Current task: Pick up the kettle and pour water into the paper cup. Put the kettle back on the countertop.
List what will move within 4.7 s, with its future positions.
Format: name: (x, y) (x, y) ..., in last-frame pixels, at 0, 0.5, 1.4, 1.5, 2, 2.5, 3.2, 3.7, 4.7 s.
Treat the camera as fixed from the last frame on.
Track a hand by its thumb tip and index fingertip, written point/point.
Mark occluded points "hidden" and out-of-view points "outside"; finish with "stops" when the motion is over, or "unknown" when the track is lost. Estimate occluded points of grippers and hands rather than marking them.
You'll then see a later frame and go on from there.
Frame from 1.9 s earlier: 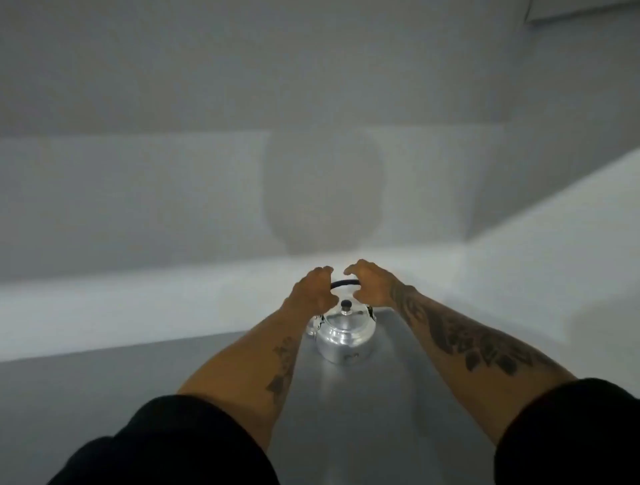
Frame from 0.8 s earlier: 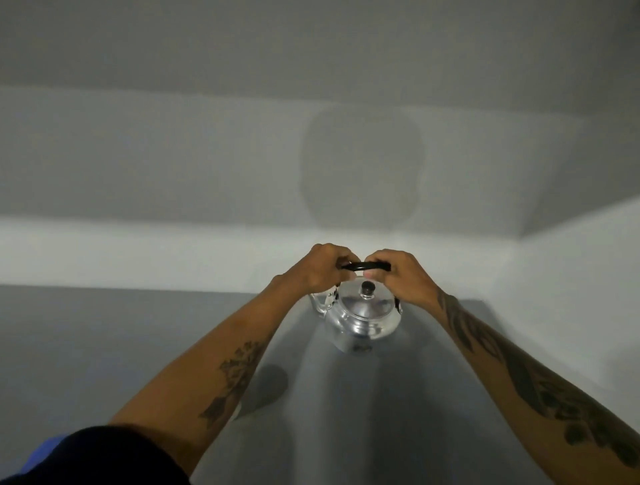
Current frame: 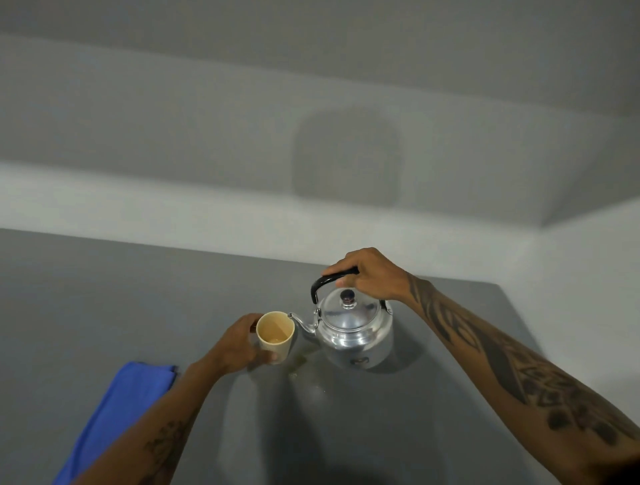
silver kettle with black handle: (353, 328) (355, 326) (360, 320) (361, 320) (365, 316) (368, 316) (367, 315) (356, 328) (408, 300)
left hand: (280, 359)/(269, 322) (277, 355)/(269, 323) (276, 357)/(270, 324) (276, 357)/(269, 324) (276, 356)/(269, 323) (276, 357)/(270, 323) (277, 357)/(270, 323) (267, 346)/(262, 302) (408, 264)/(408, 258)
right hand: (339, 282)/(325, 272) (326, 285)/(311, 278) (326, 285)/(312, 278) (326, 284)/(311, 278) (327, 281)/(313, 274) (328, 279)/(315, 274) (329, 278)/(315, 273) (347, 286)/(343, 281) (420, 264)/(423, 259)

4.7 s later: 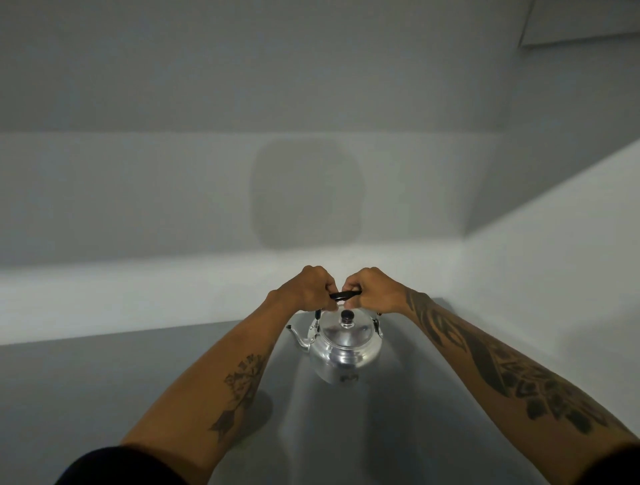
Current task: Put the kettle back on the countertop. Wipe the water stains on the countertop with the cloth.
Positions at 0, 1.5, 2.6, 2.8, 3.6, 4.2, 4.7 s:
silver kettle with black handle: (346, 346) (345, 317) stops
folded blue cloth: hidden hidden outside outside outside (269, 473) outside
left hand: (335, 309)/(335, 302) (324, 286)/(315, 260) outside outside outside outside outside
right hand: (347, 307)/(348, 302) (346, 280)/(343, 270) outside outside (275, 440)/(270, 428) (259, 468)/(279, 432) outside/(251, 456)

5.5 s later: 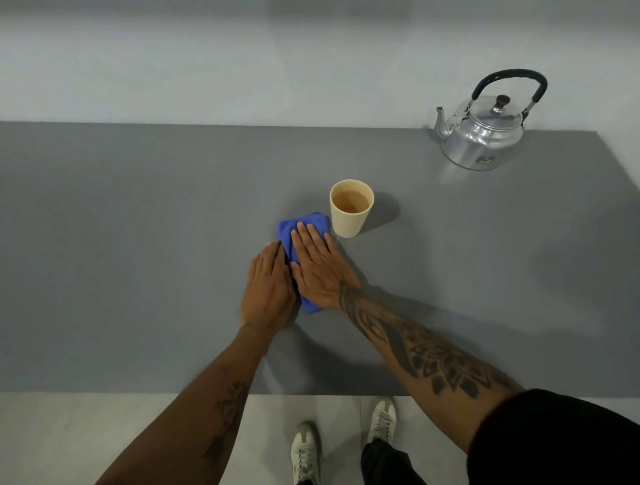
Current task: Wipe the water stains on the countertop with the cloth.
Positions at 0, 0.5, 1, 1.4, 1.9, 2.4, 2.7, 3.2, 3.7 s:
folded blue cloth: (306, 258) (397, 251) (403, 245) (431, 220) (432, 241) (440, 242) (440, 245) (438, 230) (273, 270)
left hand: (291, 271)/(281, 252) (289, 268)/(280, 246) (296, 269)/(281, 246) (297, 268)/(281, 246) (298, 268)/(284, 249) (442, 254)/(417, 238) (444, 257)/(413, 238) (435, 270)/(422, 262) (289, 323)/(261, 319)
right hand: (295, 261)/(301, 236) (380, 249)/(394, 228) (388, 246)/(395, 221) (412, 219)/(424, 199) (413, 236)/(421, 218) (436, 214)/(432, 199) (427, 216)/(429, 203) (444, 197)/(450, 192) (263, 228)/(260, 220)

